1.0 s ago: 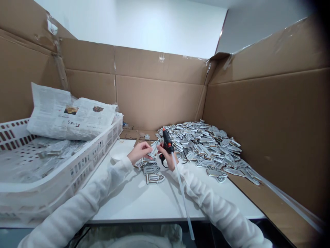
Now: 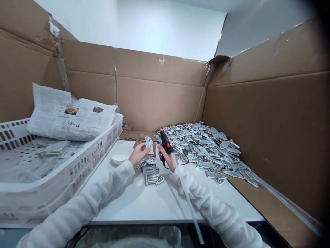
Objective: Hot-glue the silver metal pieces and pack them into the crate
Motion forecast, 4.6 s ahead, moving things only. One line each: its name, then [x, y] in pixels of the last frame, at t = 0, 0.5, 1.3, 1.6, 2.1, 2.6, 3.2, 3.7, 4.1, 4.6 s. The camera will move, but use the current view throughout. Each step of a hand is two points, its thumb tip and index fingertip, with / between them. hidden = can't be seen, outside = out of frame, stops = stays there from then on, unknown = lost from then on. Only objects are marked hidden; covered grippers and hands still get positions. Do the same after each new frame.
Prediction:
black and orange hot glue gun: [166, 141] [160, 147] [160, 147] [161, 147] [161, 147] [161, 146] [166, 143] [162, 147] stops
left hand: [152, 148]/[150, 146] [149, 146]/[147, 145] [149, 146]/[148, 144] [149, 146]/[148, 145] [149, 146]/[148, 144] [148, 145]/[146, 144] stops
right hand: [158, 145]/[160, 147] [158, 146]/[157, 156] [157, 146]/[158, 158] [157, 146]/[159, 158] [158, 146]/[160, 157] [159, 145]/[160, 155] [166, 141]/[161, 150] [160, 145]/[159, 157] [160, 145]/[160, 158] [160, 144]/[161, 158]

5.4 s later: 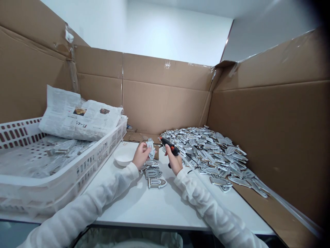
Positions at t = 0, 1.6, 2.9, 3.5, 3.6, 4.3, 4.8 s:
black and orange hot glue gun: [170, 147] [215, 134] [165, 149] [167, 147] [167, 147] [168, 146] [164, 149]
silver arched metal piece: [151, 148] [174, 135] hidden hidden hidden hidden hidden
silver arched metal piece: hidden hidden [155, 156] [158, 157] [158, 157] [159, 156] [149, 146]
small translucent white insert: hidden hidden [147, 146] [157, 153] [157, 154] hidden hidden
left hand: [152, 147]/[149, 147] [175, 133]/[176, 132] [148, 149]/[145, 150] [157, 156]/[156, 155] [157, 157]/[156, 155] [160, 157]/[158, 153] [151, 146]/[150, 149]
right hand: [167, 145]/[167, 155] [206, 132]/[206, 135] [159, 153]/[162, 152] [161, 150]/[160, 151] [161, 150]/[160, 151] [162, 149]/[161, 150] [162, 148]/[160, 156]

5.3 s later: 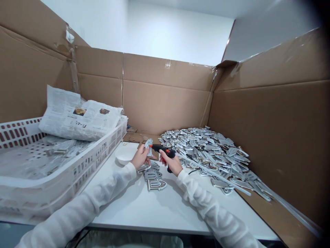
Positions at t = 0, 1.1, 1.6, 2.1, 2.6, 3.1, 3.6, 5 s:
black and orange hot glue gun: [164, 151] [164, 151] [165, 150] [171, 146] [163, 153] [163, 153] [163, 153] [168, 148]
right hand: [161, 150]/[161, 159] [160, 151]/[163, 162] [161, 150]/[163, 155] [168, 146]/[166, 154] [160, 153]/[162, 160] [159, 153]/[160, 159] [159, 152]/[161, 159] [159, 153]/[159, 154]

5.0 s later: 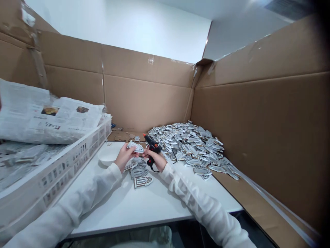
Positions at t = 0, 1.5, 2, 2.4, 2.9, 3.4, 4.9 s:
black and orange hot glue gun: [153, 145] [190, 141] [174, 140] [156, 140] [152, 145] [154, 144] [145, 151]
silver arched metal piece: [129, 165] [129, 165] [129, 165] [129, 165] [129, 165] hidden [140, 155]
small translucent white insert: hidden [121, 145] [134, 147] [141, 148] [143, 149] [144, 148] hidden
left hand: [138, 147]/[135, 147] [119, 145]/[118, 148] [132, 144]/[131, 145] [138, 148]/[135, 150] [141, 152]/[138, 152] unknown
right hand: [145, 150]/[145, 151] [183, 139]/[185, 138] unknown

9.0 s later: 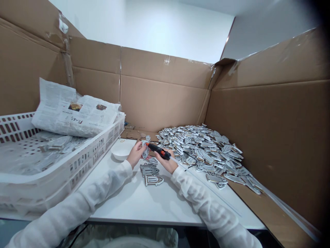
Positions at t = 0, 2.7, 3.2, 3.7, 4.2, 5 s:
black and orange hot glue gun: [159, 151] hidden [177, 137] [159, 145] [154, 160] [152, 162]
small translucent white insert: hidden [133, 148] [139, 145] [148, 146] [131, 143] [139, 137]
left hand: [149, 145]/[148, 145] [131, 149]/[129, 149] [139, 140]/[137, 141] [146, 141]/[143, 142] [130, 138]/[129, 140] [137, 133]/[135, 135]

